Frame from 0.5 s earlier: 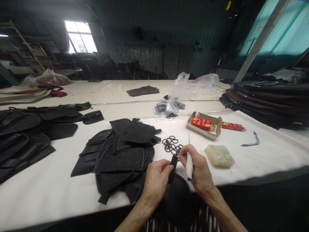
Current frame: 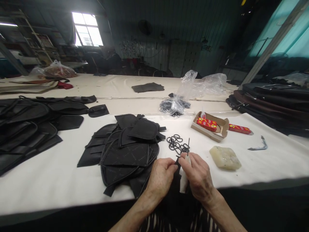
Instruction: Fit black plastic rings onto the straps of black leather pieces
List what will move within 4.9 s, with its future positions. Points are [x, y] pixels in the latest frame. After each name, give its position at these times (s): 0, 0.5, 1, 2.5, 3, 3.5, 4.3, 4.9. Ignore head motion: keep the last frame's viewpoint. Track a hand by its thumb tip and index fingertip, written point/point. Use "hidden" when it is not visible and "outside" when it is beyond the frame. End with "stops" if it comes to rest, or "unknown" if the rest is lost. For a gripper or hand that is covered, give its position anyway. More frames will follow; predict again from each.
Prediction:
white-handled awl: [184, 175] [185, 183] [196, 178] [189, 202] [186, 194] [185, 193] [195, 193] [226, 210]
black leather piece with strap: [174, 198] [175, 191] [180, 191] [175, 173] [173, 171] [173, 171] [173, 166] [175, 171]
black plastic D-ring: [178, 159] [176, 166] hidden hidden hidden hidden [172, 186] [174, 188]
left hand: [177, 166]/[174, 175] [175, 170]/[176, 155] [179, 169]/[180, 165] [173, 171]/[178, 176] [181, 177]/[183, 189] [179, 174]/[179, 191] [176, 170]/[179, 176] [177, 170]/[180, 176]
right hand: [183, 163]/[177, 164] [181, 168]/[176, 172] [181, 168]/[188, 169] [183, 185]/[184, 189] [183, 180]/[185, 185] [182, 179]/[184, 186] [185, 176]/[188, 181] [211, 215]/[200, 199]

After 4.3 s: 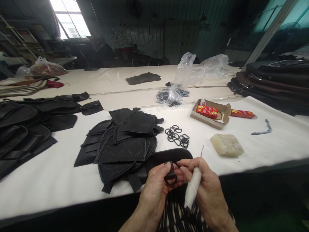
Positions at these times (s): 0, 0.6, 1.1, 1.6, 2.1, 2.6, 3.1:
white-handled awl: [194, 186] [228, 203] outside [274, 156] [296, 168] [241, 176] [232, 174]
black leather piece with strap: [170, 160] [173, 164] [180, 154] [185, 155] stops
black plastic D-ring: [170, 179] [172, 181] [180, 170] [183, 171] [184, 171] [185, 174] [186, 173]
left hand: [174, 163]/[178, 168] [175, 163]/[178, 169] [184, 158]/[185, 159] [188, 159]/[191, 161] [186, 159]/[191, 162] [186, 162]/[193, 165] [186, 160]/[194, 165]
right hand: [184, 168]/[186, 173] [211, 211]/[199, 191] [276, 156]/[274, 167] [250, 143]/[251, 155] [258, 148]/[257, 159] [217, 161]/[214, 171] [210, 161]/[208, 171]

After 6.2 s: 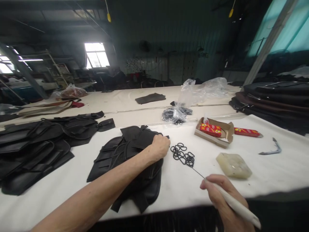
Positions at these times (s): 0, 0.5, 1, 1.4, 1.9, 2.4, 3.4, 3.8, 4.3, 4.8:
white-handled awl: [232, 201] [196, 168] [201, 166] [221, 165] [201, 177] [190, 183] [187, 187] [201, 185] [205, 181] [195, 231]
black leather piece with strap: [146, 140] [164, 151] [186, 192] [187, 190] [190, 207] [186, 210] [185, 202] [187, 198] [192, 196] [180, 181]
black plastic D-ring: hidden hidden [193, 162] [211, 157] [191, 161] [186, 164] hidden hidden hidden hidden
left hand: [172, 148]/[170, 143] [168, 135]/[169, 138] [176, 166]/[179, 176] [180, 163]/[178, 172] [187, 174]/[187, 182] [188, 173]/[188, 181] [185, 170]/[180, 158] [187, 173]/[191, 170] [184, 174]/[181, 173] [177, 179]/[180, 191]
right hand: [207, 182]/[208, 186] [195, 161]/[191, 163] [197, 163]/[196, 164] [211, 154]/[213, 158] [197, 165]/[192, 164] [194, 170]/[186, 166] [186, 172]/[181, 175] [192, 171]/[196, 172] [190, 168]/[199, 171] [188, 208]/[181, 222]

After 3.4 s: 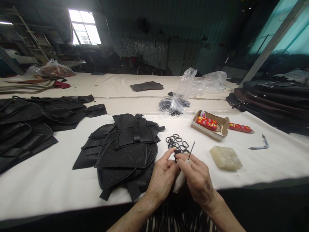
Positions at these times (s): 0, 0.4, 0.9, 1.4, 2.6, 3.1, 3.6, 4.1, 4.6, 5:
white-handled awl: [181, 179] [195, 177] [200, 173] [189, 225] [187, 197] [186, 197] [187, 196] [187, 201] [183, 220] [181, 221]
black leather piece with strap: [178, 192] [181, 189] [185, 187] [175, 173] [173, 169] stops
left hand: [179, 162]/[175, 149] [182, 164]/[186, 162] [179, 165]/[176, 165] [171, 170]/[174, 182] [171, 177]/[175, 182] [177, 177]/[177, 190] [178, 178]/[177, 188] [176, 176]/[178, 189] [175, 173]/[177, 184] [177, 176]/[179, 184]
right hand: [181, 164]/[176, 166] [188, 163]/[191, 164] [186, 160]/[194, 163] [183, 201]/[175, 215] [179, 180]/[182, 186] [179, 180]/[183, 187] [182, 181]/[184, 186] [183, 181]/[183, 189] [184, 194]/[181, 196] [182, 198]/[178, 189]

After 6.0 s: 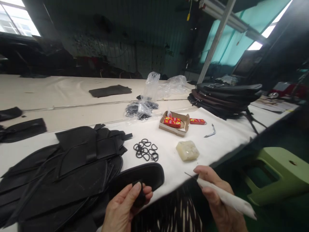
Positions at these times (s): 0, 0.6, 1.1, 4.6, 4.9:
white-handled awl: [222, 195] [214, 161] [224, 170] hidden hidden
black leather piece with strap: [138, 179] [146, 172] [145, 174] hidden hidden
black plastic D-ring: [139, 201] [146, 190] [146, 192] hidden hidden
left hand: [144, 182]/[143, 186] [150, 178]/[149, 177] [148, 179]/[150, 179] [90, 144]/[81, 149] [94, 132]/[93, 132]
right hand: [206, 186]/[195, 176] [199, 151]/[202, 161] [203, 156]/[205, 165] unknown

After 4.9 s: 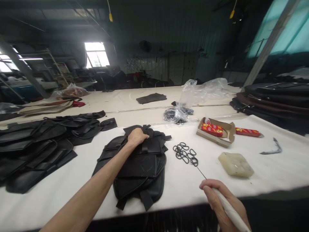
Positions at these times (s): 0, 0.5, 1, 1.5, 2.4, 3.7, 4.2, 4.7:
white-handled awl: hidden [202, 165] [200, 165] [199, 174] [200, 186] [214, 176] outside [202, 216]
black leather piece with strap: [145, 144] [170, 165] [186, 200] [189, 205] [189, 207] [193, 185] [189, 181] [188, 184]
left hand: [146, 128]/[144, 128] [173, 141]/[169, 141] [188, 174]/[187, 177] [187, 176]/[187, 183] [188, 176]/[188, 183] [193, 182]/[195, 190] [189, 183]/[193, 190] [190, 186]/[196, 202]

